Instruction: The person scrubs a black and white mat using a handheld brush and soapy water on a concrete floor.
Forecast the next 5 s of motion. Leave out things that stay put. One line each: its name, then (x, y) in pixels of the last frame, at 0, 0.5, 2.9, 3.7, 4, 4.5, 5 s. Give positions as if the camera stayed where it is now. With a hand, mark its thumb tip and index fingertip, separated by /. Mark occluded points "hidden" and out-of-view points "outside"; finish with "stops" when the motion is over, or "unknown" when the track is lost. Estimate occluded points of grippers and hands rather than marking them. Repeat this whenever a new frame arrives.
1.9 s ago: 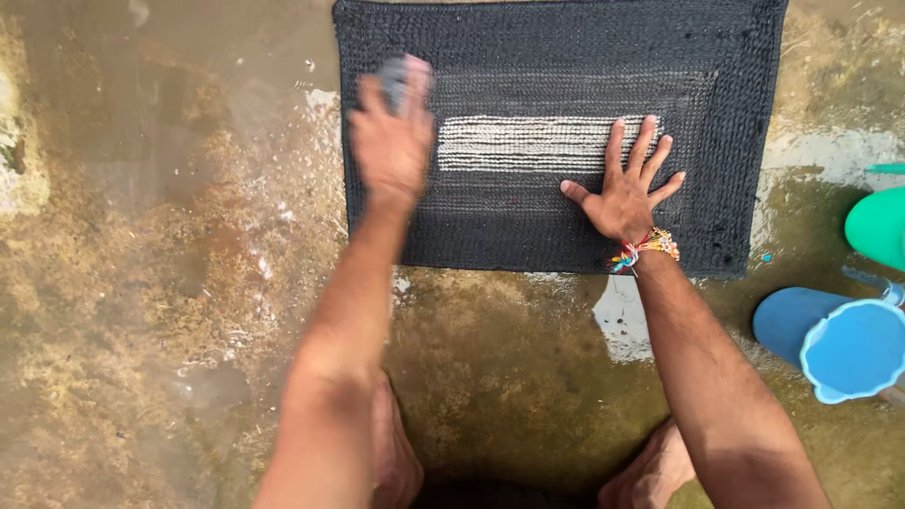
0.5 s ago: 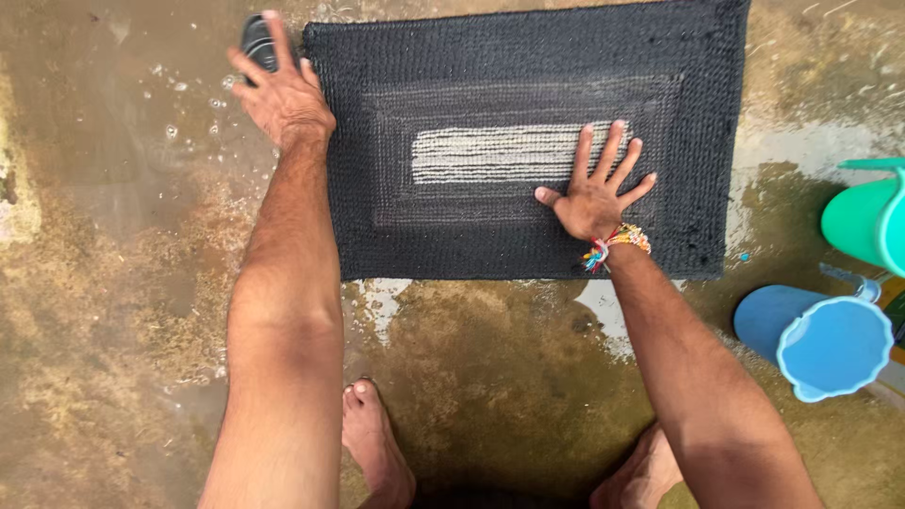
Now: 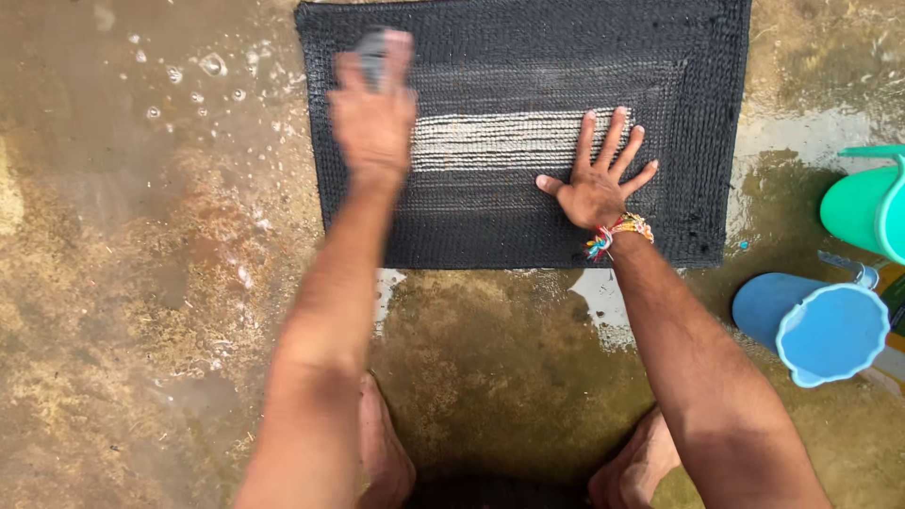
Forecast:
dark oval scrub brush: (378, 61) (617, 43) (509, 146) (546, 205) (539, 199) (438, 101) (569, 10)
left hand: (383, 98)/(402, 41) (615, 78)/(647, 19) (535, 179)/(528, 129) (575, 224)/(547, 182) (446, 172)/(432, 131) (411, 150)/(395, 110) (413, 145)/(398, 104)
right hand: (537, 183)/(595, 118) (543, 176)/(591, 114) (540, 209)/(585, 116) (582, 178)/(594, 151) (516, 237)/(540, 160) (442, 146)/(434, 90) (551, 56)/(577, 39)

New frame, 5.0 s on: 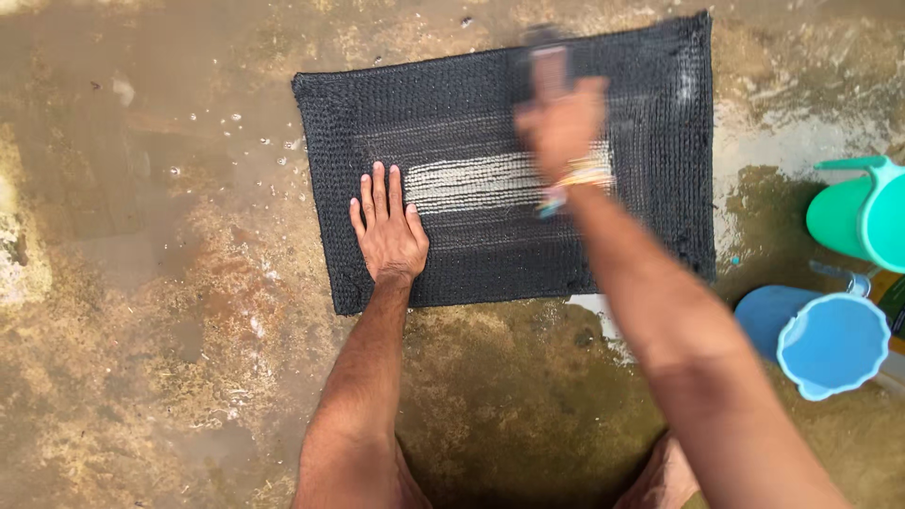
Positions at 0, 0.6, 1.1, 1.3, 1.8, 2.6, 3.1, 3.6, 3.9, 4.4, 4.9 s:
dark oval scrub brush: (546, 68) (651, 67) (724, 82) (580, 131) (709, 119) (597, 210) (691, 245) (663, 219) (548, 235) (720, 169) (446, 268)
left hand: (409, 203)/(392, 166) (423, 208)/(398, 169) (437, 224)/(394, 167) (438, 224)/(395, 167) (437, 222)/(395, 166) (432, 221)/(391, 167) (433, 218)/(393, 161) (436, 217)/(395, 161) (427, 208)/(396, 157) (420, 201)/(401, 159) (404, 173)/(390, 158)
right hand: (532, 111)/(556, 91) (624, 110)/(667, 57) (677, 121)/(728, 77) (564, 182)/(588, 138) (669, 158)/(712, 103) (575, 245)/(599, 200) (642, 268)/(694, 234) (630, 256)/(656, 213) (534, 274)/(559, 236) (665, 206)/(714, 160) (463, 304)/(460, 258)

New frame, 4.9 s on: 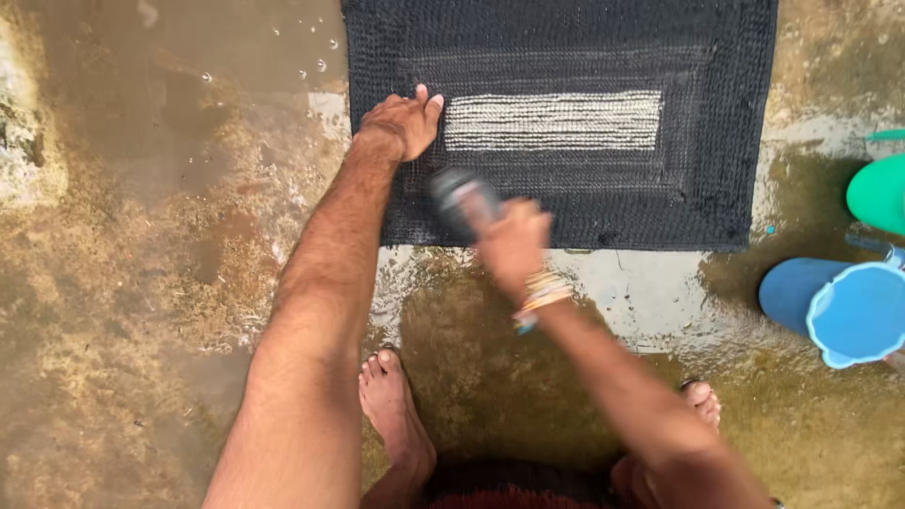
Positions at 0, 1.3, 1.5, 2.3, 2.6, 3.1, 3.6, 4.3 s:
dark oval scrub brush: (468, 205) (440, 190) (751, 89) (730, 33) (511, 118) (582, 59) (770, 33) (635, 147)
left hand: (435, 97)/(420, 84) (434, 87)/(425, 81) (438, 116)/(430, 82) (402, 185)/(438, 86) stops
right hand: (482, 244)/(483, 195) (464, 240)/(472, 227) (682, 120)/(739, 74) (672, 86)/(720, 41) (550, 157)/(535, 120) (605, 115)/(625, 86) (732, 103)/(777, 47) (636, 198)/(654, 143)

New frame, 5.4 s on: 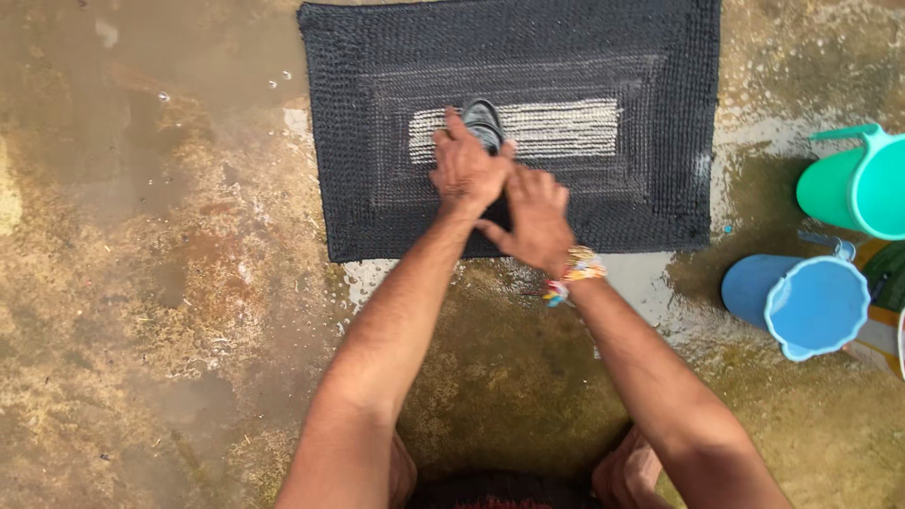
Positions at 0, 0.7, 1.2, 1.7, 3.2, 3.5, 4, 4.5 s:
dark oval scrub brush: (482, 129) (572, 88) (321, 38) (325, 13) (300, 80) (469, 117) (625, 135) (460, 180)
left hand: (516, 147)/(447, 110) (589, 118)/(587, 61) (361, 48)/outside (365, 30)/outside (345, 96)/(333, 45) (471, 159)/(457, 13) (446, 241)/(413, 147) (440, 243)/(405, 152)
right hand: (487, 225)/(507, 163) (537, 212)/(567, 128) (528, 219)/(570, 113) (526, 222)/(565, 114) (542, 212)/(563, 126) (546, 195)/(547, 75) (599, 166)/(654, 107) (468, 215)/(476, 157)

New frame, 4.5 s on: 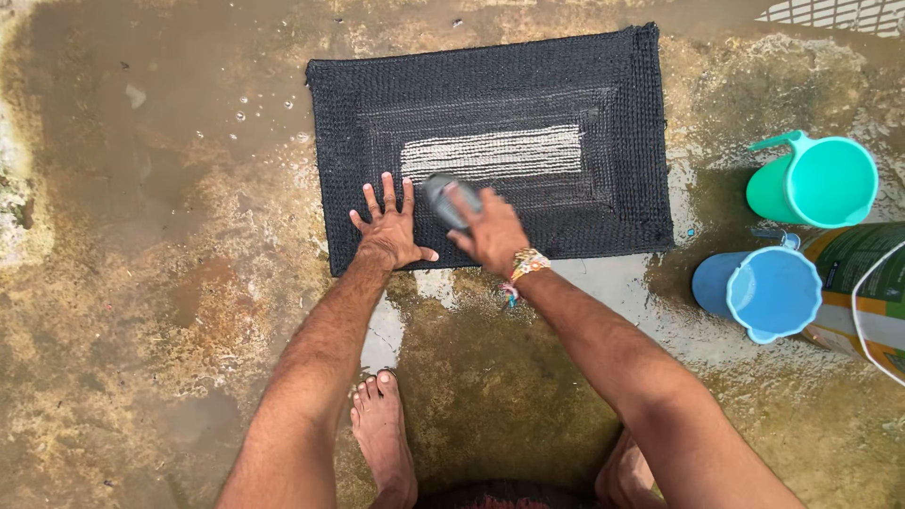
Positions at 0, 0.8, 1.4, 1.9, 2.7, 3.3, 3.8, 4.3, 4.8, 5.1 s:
dark oval scrub brush: (454, 202) (525, 184) (480, 220) (494, 217) (493, 175) (429, 126) (514, 70) (644, 77) (517, 152) (586, 141)
left hand: (437, 260)/(405, 182) (434, 261)/(411, 180) (436, 259)/(411, 177) (435, 258)/(412, 177) (435, 256)/(415, 174) (424, 257)/(411, 159) (428, 255)/(413, 153) (428, 253)/(414, 152) (426, 259)/(412, 156) (430, 208)/(406, 161)
right hand: (462, 233)/(467, 182) (532, 226)/(531, 187) (504, 256)/(499, 215) (502, 258)/(516, 208) (510, 215)/(509, 176) (457, 165)/(455, 117) (506, 123)/(529, 68) (605, 116)/(650, 65) (524, 201)/(525, 148) (558, 187)/(595, 139)

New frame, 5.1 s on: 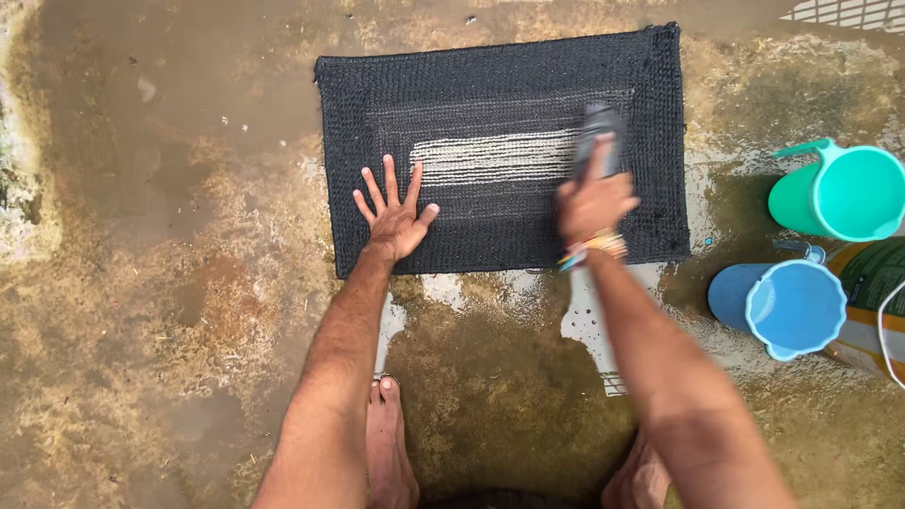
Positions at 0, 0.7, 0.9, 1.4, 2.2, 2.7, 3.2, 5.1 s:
dark oval scrub brush: (597, 144) (562, 219) (462, 238) (502, 218) (487, 177) (509, 240) (469, 221) (454, 140)
left hand: (438, 210)/(415, 163) (424, 205)/(418, 163) (421, 208)/(419, 164) (421, 204)/(422, 163) (482, 207)/(483, 159) (474, 263)/(506, 220) (490, 245)/(476, 212) (430, 152)/(438, 124)
right hand: (568, 190)/(607, 142) (539, 260)/(574, 212) (477, 284)/(480, 230) (491, 262)/(515, 211) (544, 199)/(575, 166) (520, 203)/(568, 145) (524, 198)/(572, 145) (532, 215)/(565, 155)

